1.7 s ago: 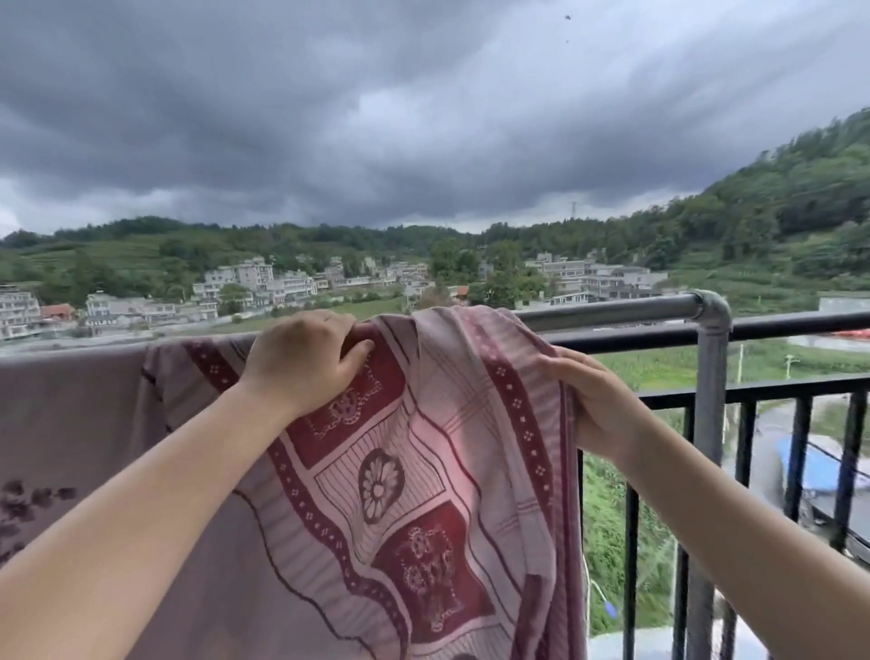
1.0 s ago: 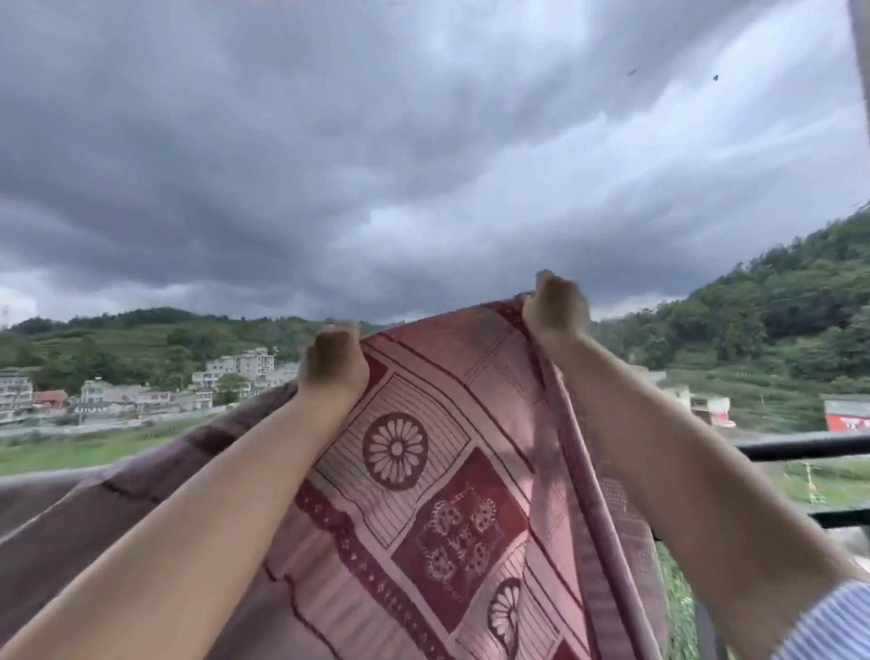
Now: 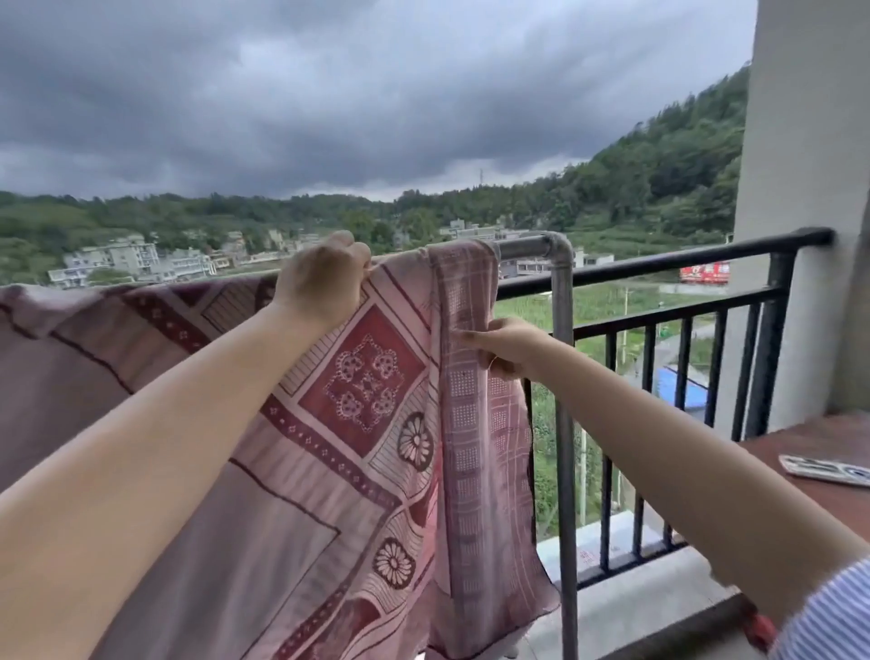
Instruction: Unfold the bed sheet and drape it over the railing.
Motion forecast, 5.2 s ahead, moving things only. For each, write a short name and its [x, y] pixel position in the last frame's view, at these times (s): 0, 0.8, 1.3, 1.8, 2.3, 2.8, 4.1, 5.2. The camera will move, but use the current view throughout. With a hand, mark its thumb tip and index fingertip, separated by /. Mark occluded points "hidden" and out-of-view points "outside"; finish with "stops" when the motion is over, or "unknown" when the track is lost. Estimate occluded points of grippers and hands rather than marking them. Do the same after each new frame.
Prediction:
pink patterned bed sheet: [299, 469] [345, 393] [326, 446] [316, 502] [344, 541] [382, 432] [456, 454] [89, 507]
left hand: [358, 253]/[355, 261] [339, 229]/[321, 218] [394, 304]/[376, 251] [389, 381]/[388, 328] [458, 475]/[435, 410] [451, 281]/[420, 236] [452, 299]/[443, 267] unknown
right hand: [451, 341]/[471, 356] [471, 151]/[488, 157] [450, 260]/[479, 224] [619, 304]/[609, 311] [678, 546]/[674, 517] [543, 221]/[554, 238] [627, 306]/[616, 294] unknown

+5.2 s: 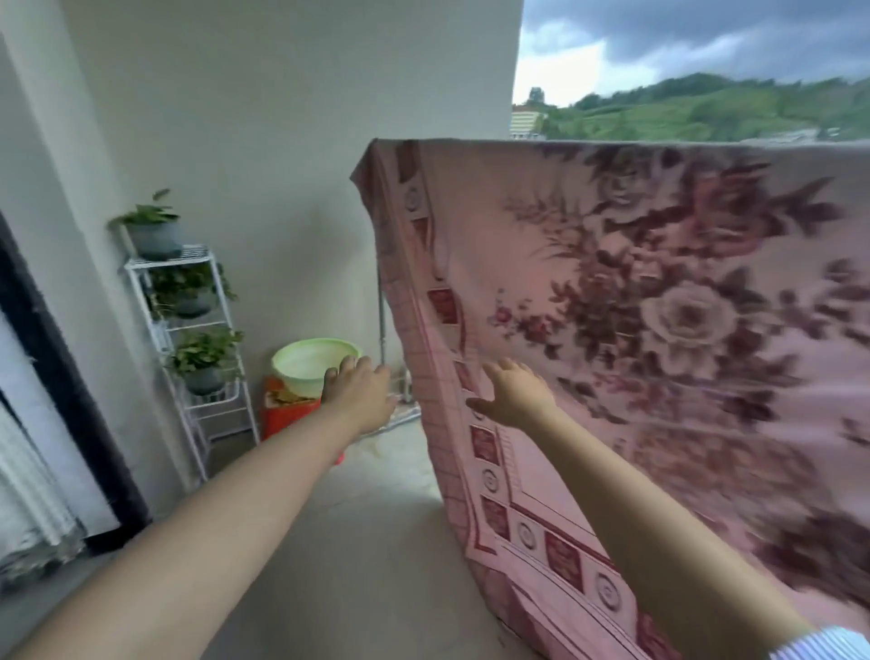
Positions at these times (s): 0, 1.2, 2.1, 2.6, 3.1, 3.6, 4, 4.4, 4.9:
pink patterned bed sheet: [652, 367] [652, 367] [400, 167] [410, 183] [389, 184] [415, 163] [413, 181] [395, 178] [389, 175]
left hand: [397, 392]/[382, 370] [353, 206]/[348, 205] [377, 103]/[376, 113] [406, 139]/[409, 145] [377, 165]/[377, 169] [379, 96]/[382, 99] [408, 149]/[410, 155] [378, 137]/[376, 140] [370, 141]/[370, 145]
right hand: [466, 400]/[484, 365] [371, 202]/[380, 192] [407, 108]/[409, 113] [397, 133]/[408, 139] [391, 141]/[394, 141] [416, 91]/[422, 89] [391, 135]/[403, 145] [387, 142]/[398, 145] [386, 130]/[387, 136]

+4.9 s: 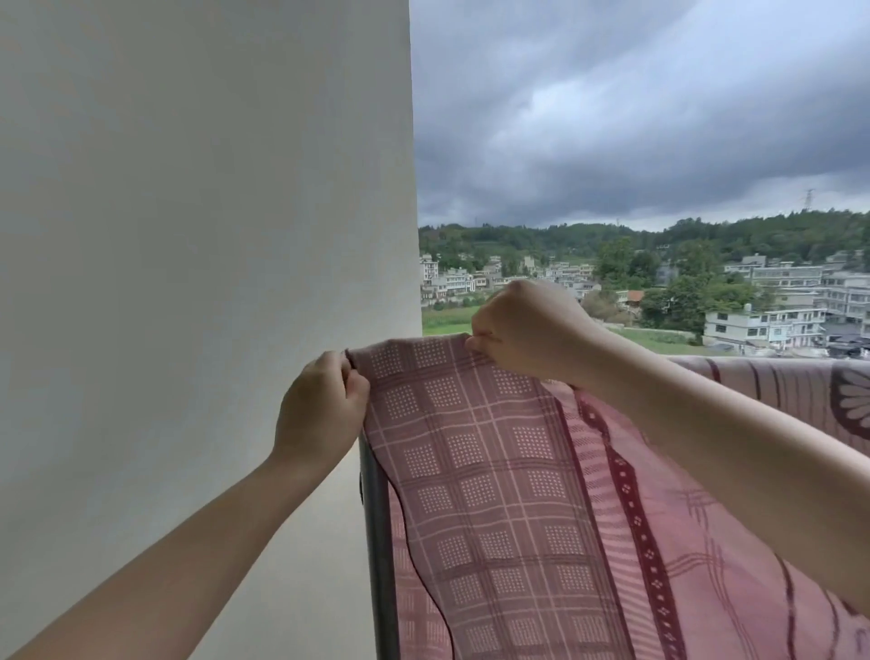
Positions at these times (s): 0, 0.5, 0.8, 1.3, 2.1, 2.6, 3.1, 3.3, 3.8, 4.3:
pink patterned bed sheet: [612, 510] [626, 496] [685, 562] [735, 584] [663, 517] [705, 616] outside outside [697, 641] outside
left hand: [348, 363]/[349, 379] [417, 304]/[400, 336] [421, 339]/[399, 339] [410, 420]/[427, 428] [401, 340]/[393, 359] [412, 501]/[397, 504] [439, 551]/[443, 576] [379, 565]/[400, 566] [355, 543]/[331, 487] [388, 447]/[369, 447]
right hand: [470, 325]/[506, 349] [509, 328]/[510, 328] [480, 339]/[491, 347] [562, 369]/[572, 380] [463, 315]/[479, 332] [509, 401]/[510, 394] [589, 613]/[583, 563] [558, 606]/[561, 545] [471, 551]/[489, 530] [648, 495]/[674, 444]

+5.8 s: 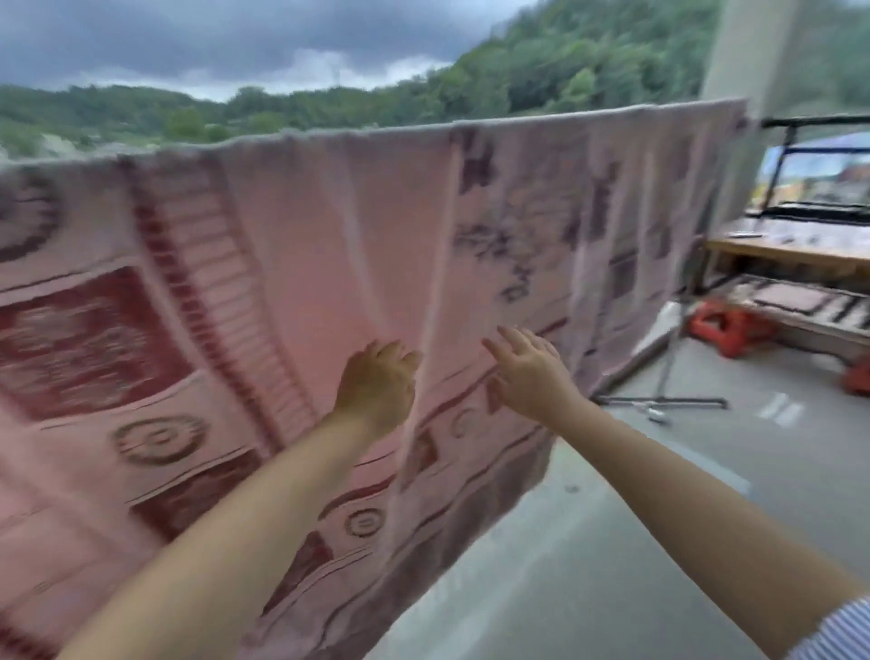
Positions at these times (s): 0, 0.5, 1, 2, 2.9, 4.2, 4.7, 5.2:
pink patterned bed sheet: [408, 327] [408, 327] [408, 327] [785, 112] [845, 99] [785, 146] [779, 152] [793, 142]
left hand: [401, 395]/[405, 377] [721, 336]/[705, 312] [761, 223]/[749, 206] [744, 105]/[737, 101] [764, 97]/[756, 100] [800, 122]/[791, 125] [796, 115]/[789, 111] [797, 139]/[790, 135]
right hand: [499, 395]/[493, 360] [780, 345]/[795, 329] [815, 225]/[825, 215] [760, 97]/[748, 95] [755, 94]/[750, 96] [740, 120]/[738, 125] [723, 132]/[726, 139] [750, 110]/[742, 113]

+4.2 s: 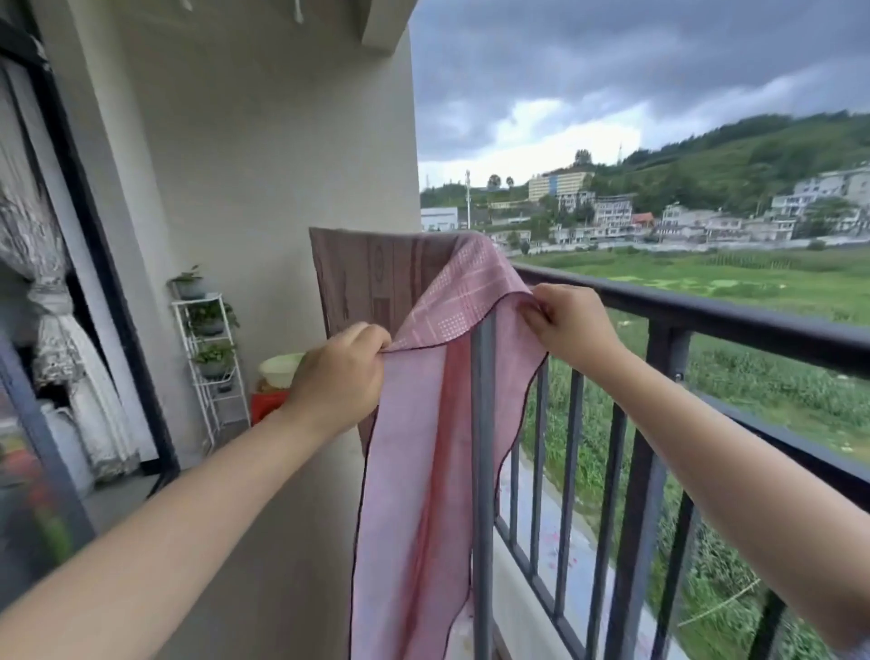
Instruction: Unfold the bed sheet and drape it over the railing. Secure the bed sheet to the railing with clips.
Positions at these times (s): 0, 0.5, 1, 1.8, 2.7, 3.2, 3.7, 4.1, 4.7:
pink patterned bed sheet: [421, 429] [429, 433] [416, 424] [404, 403] hidden hidden hidden hidden [335, 532]
left hand: [385, 351]/[392, 344] [387, 316]/[399, 297] [378, 402]/[397, 383] [459, 409]/[466, 386] unknown
right hand: [524, 302]/[534, 318] [561, 330]/[557, 355] [546, 283]/[545, 286] [552, 379]/[550, 375] unknown

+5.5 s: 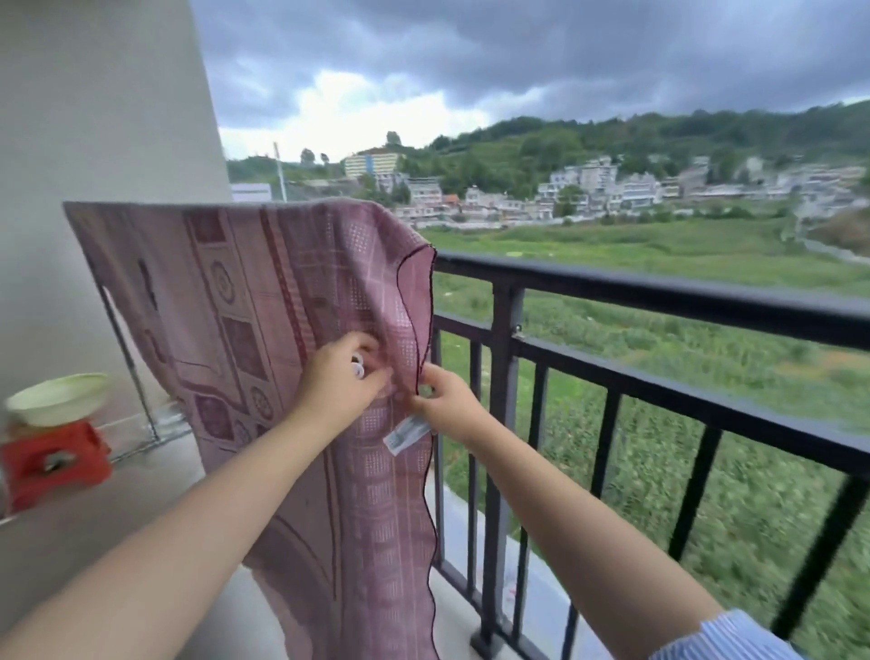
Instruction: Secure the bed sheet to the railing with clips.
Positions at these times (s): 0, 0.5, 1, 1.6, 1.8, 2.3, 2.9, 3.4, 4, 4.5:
pink patterned bed sheet: [285, 388] [337, 394] [334, 404] [313, 409] [310, 415] [325, 415] [337, 387] [331, 395] [320, 395] [335, 392]
gray plastic clip: [406, 434] [420, 454] [426, 463] [415, 497] [412, 481] [427, 497] [439, 489] [461, 481] [462, 441] [427, 439]
left hand: [385, 360]/[374, 342] [381, 343]/[407, 318] [396, 372]/[410, 369] [389, 370]/[396, 377] [379, 375]/[387, 381] [343, 415]/[377, 405] [362, 443]/[392, 431] [412, 398]/[419, 401] [399, 393]/[402, 401] [418, 405]/[431, 399]
right hand: [396, 395]/[388, 384] [407, 415]/[433, 435] [417, 423]/[420, 433] [399, 451]/[389, 442] [404, 429]/[421, 458] [412, 431]/[439, 461] [423, 435]/[432, 446] [466, 426]/[466, 461] [475, 454]/[478, 431] [437, 446]/[441, 419]

